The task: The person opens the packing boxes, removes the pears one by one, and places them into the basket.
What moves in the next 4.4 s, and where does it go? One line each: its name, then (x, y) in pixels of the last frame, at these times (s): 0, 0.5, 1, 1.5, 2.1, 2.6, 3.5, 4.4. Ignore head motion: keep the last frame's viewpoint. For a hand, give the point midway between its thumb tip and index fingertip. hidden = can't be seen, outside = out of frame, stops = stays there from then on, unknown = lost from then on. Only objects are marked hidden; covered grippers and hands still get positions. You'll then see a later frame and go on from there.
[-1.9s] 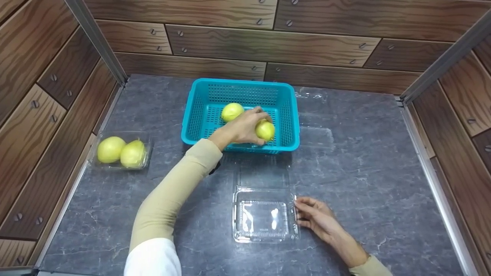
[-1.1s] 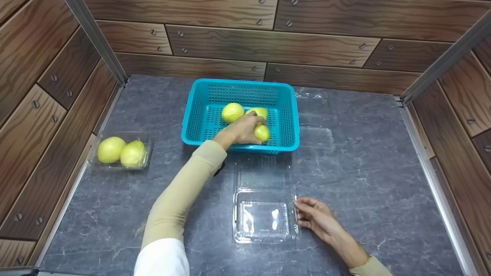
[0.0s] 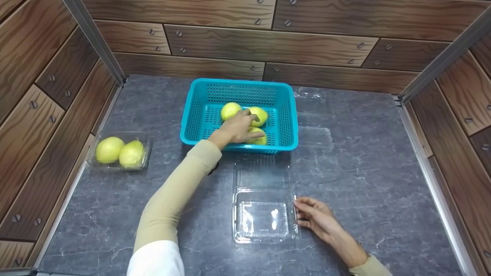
left hand: (268, 132) (254, 132) (240, 145) (229, 149) stops
right hand: (301, 205) (301, 205) (302, 205) (302, 205) (302, 205) (307, 198) (275, 216) (257, 233)

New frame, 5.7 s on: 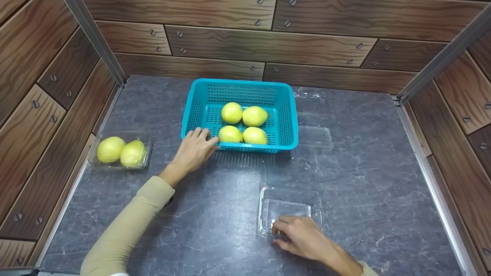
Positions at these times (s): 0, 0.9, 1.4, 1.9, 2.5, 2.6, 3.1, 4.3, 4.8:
empty clear plastic clamshell box: (291, 196) (321, 199) (344, 201) (360, 197) (371, 196) (372, 196) (363, 194) stops
right hand: (281, 238) (305, 237) (318, 233) (337, 233) (355, 233) (356, 233) (348, 208) (279, 161) (277, 151)

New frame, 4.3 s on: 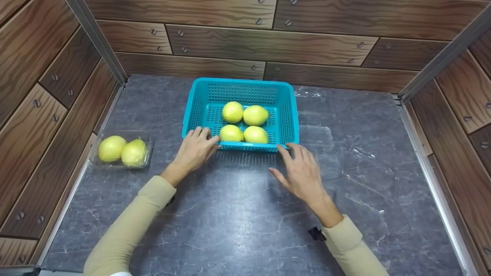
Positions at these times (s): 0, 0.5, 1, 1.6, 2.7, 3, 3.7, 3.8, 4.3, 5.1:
clear clamshell box with two pears: (122, 150) (122, 150) (122, 150) (122, 150) (124, 150) (124, 150) (139, 158) (142, 160) (159, 168) (177, 176)
left hand: (226, 147) (227, 147) (214, 141) (170, 144) (148, 152) (148, 153) (162, 163) (164, 164) (181, 176) (199, 185)
right hand: (280, 160) (278, 150) stops

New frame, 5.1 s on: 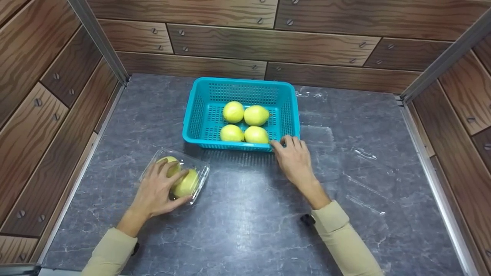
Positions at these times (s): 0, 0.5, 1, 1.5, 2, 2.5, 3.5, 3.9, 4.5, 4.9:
clear clamshell box with two pears: (177, 176) (187, 179) (200, 181) (213, 184) (225, 187) (234, 190) stops
left hand: (199, 185) (210, 190) (222, 193) (234, 198) (244, 202) (252, 207) (229, 194) (228, 193) (222, 190) (215, 188)
right hand: (278, 149) (278, 149) (278, 149) (278, 149) (278, 149) (278, 149) (257, 189) (254, 204) (256, 212) (258, 212)

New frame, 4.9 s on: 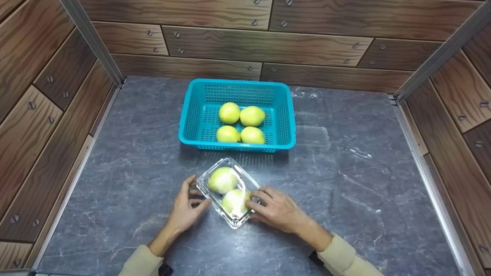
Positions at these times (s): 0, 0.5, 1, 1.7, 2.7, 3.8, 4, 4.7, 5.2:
left hand: (212, 189) (212, 194) (216, 199) (220, 202) (221, 201) (224, 201) stops

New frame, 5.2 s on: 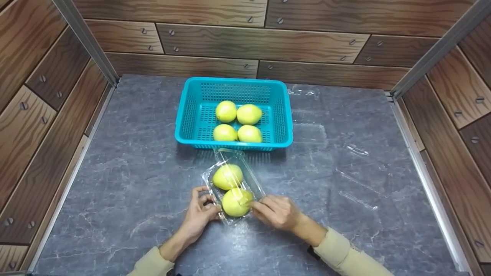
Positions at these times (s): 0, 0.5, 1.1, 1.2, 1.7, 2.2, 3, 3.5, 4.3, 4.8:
clear clamshell box with two pears: (233, 188) (233, 189) (234, 189) (235, 189) (235, 188) (235, 189) (236, 192) (241, 195) (244, 199) (245, 202)
left hand: (224, 201) (220, 197) (211, 173) (213, 169) (224, 162) (232, 163) (231, 172) (227, 182) (225, 198) (225, 205)
right hand: (259, 207) (264, 206) (268, 207) (268, 207) (269, 206) (269, 205) (275, 200) (281, 191) (283, 178) (283, 172)

